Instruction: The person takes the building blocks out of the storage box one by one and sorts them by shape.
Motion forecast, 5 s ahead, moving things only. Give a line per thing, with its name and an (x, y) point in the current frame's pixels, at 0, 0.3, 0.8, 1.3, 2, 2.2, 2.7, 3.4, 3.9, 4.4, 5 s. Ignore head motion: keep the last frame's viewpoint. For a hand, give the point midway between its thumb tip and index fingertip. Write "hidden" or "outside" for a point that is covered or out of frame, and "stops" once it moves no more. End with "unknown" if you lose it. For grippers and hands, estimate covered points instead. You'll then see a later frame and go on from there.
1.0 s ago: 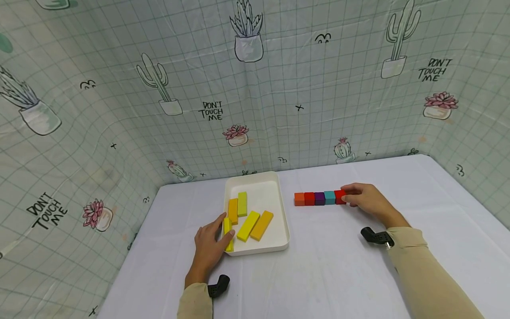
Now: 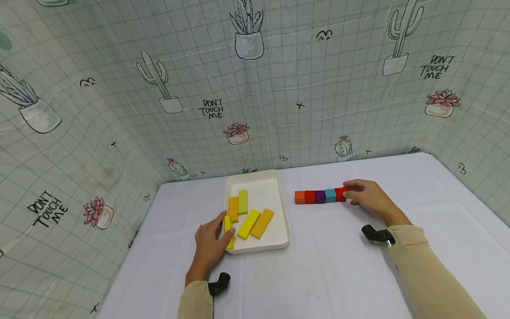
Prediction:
right hand: (343, 188) (342, 181) (314, 182) (278, 194) (261, 205) (261, 210) (264, 213) (268, 216) (266, 219) (260, 227) (260, 227)

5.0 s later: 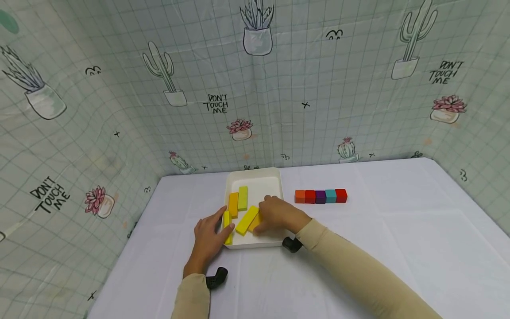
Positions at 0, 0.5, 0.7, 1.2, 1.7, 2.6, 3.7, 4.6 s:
long orange block: (256, 222) (256, 218) (257, 217) (259, 217) (263, 205) (283, 205) (305, 223) (304, 227)
right hand: (260, 225) (261, 219) (260, 221) (259, 216) (261, 204) (281, 204) (304, 219) (303, 223)

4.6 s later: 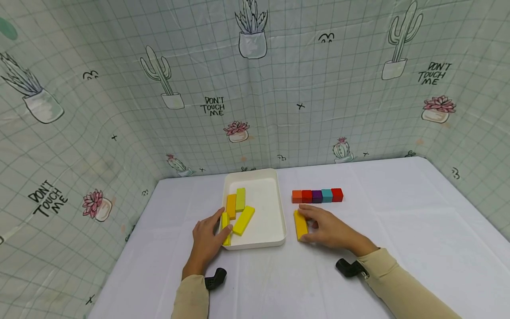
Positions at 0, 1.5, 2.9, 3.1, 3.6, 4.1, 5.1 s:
right hand: (300, 222) (287, 209) (247, 219) (248, 220) (246, 219) (240, 221) (247, 211)

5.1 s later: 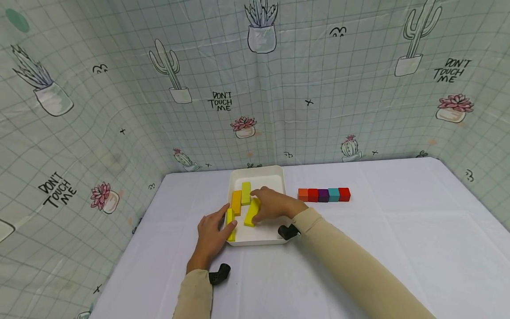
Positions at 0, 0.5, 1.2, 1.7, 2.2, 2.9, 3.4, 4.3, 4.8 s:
long yellow block: (252, 213) (253, 212) (254, 207) (257, 203) (260, 193) (269, 191) (279, 194) (302, 201) (309, 208)
right hand: (253, 208) (256, 208) (257, 202) (259, 195) (262, 184) (273, 181) (283, 183) (306, 189) (313, 197)

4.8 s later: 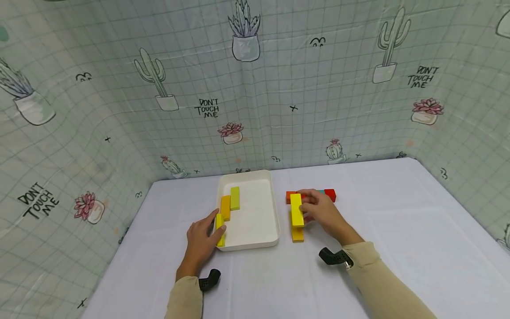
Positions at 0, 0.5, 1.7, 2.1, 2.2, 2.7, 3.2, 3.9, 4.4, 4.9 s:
long yellow block: (296, 210) (301, 219) stops
right hand: (300, 199) (305, 205) (308, 213) (309, 214) (309, 214) (309, 215) (310, 214) (297, 205) (271, 199) (252, 202)

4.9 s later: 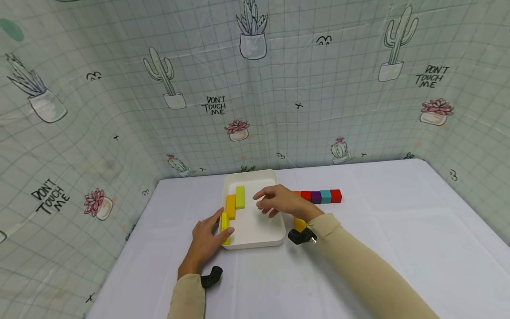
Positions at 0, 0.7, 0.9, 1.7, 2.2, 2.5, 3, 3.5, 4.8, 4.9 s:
long yellow block: (226, 228) (226, 228) (226, 228) (228, 228) (234, 230) (235, 230) (241, 221) (254, 210) (279, 208) (280, 209)
right hand: (258, 201) (238, 216) (233, 218) (230, 220) (232, 221) (233, 221) (240, 209) (253, 197) (279, 195) (280, 195)

